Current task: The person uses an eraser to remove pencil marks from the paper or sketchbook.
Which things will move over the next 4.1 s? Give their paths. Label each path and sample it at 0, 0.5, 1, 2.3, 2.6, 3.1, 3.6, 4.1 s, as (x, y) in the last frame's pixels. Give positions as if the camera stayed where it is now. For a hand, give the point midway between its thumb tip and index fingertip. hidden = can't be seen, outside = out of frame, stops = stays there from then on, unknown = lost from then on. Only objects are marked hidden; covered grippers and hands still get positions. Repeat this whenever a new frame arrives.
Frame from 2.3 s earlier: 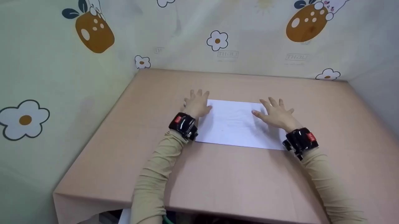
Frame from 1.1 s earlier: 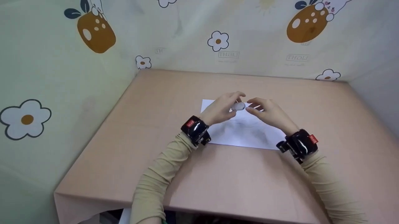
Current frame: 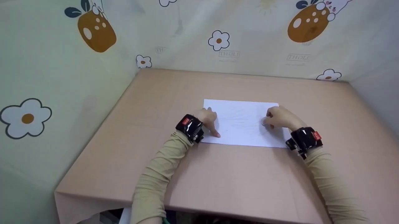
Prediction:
small white eraser: (262, 122) (257, 124) hidden (266, 122) (269, 121) (271, 121) (265, 120) (271, 121)

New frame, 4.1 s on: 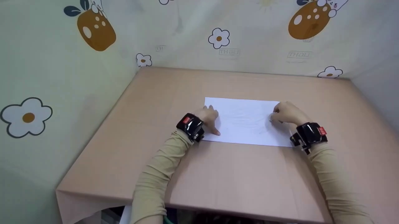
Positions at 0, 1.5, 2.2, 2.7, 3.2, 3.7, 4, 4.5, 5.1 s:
small white eraser: (271, 119) (273, 121) (263, 125) (262, 127) (259, 127) (258, 129) (263, 128) (264, 128) (260, 132)
right hand: (270, 121) (270, 125) (266, 130) (264, 132) (263, 132) (261, 134) (263, 133) stops

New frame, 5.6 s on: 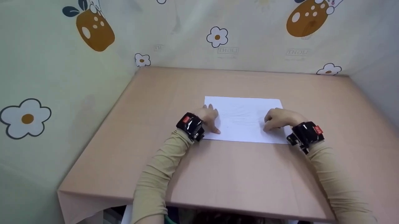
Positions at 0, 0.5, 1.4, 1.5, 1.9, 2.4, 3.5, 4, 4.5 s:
small white eraser: (263, 126) (267, 123) (274, 119) (269, 120) (274, 118) (272, 119) (254, 125) (251, 127) hidden
right hand: (267, 130) (270, 127) (275, 122) (272, 123) (273, 121) (273, 122) (260, 127) (258, 128) unknown

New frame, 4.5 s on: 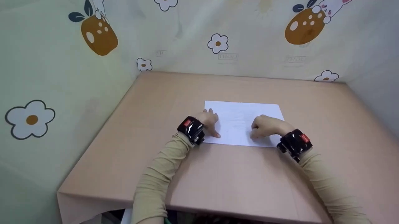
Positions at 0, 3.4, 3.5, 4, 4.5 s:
small white eraser: hidden (257, 128) (264, 125) (265, 125) hidden

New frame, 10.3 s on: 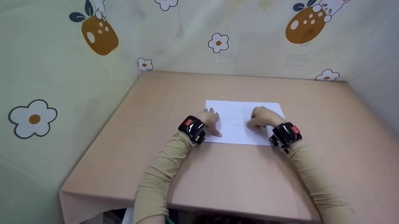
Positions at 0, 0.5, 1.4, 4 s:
small white eraser: (247, 125) (253, 124) (265, 122) (253, 122)

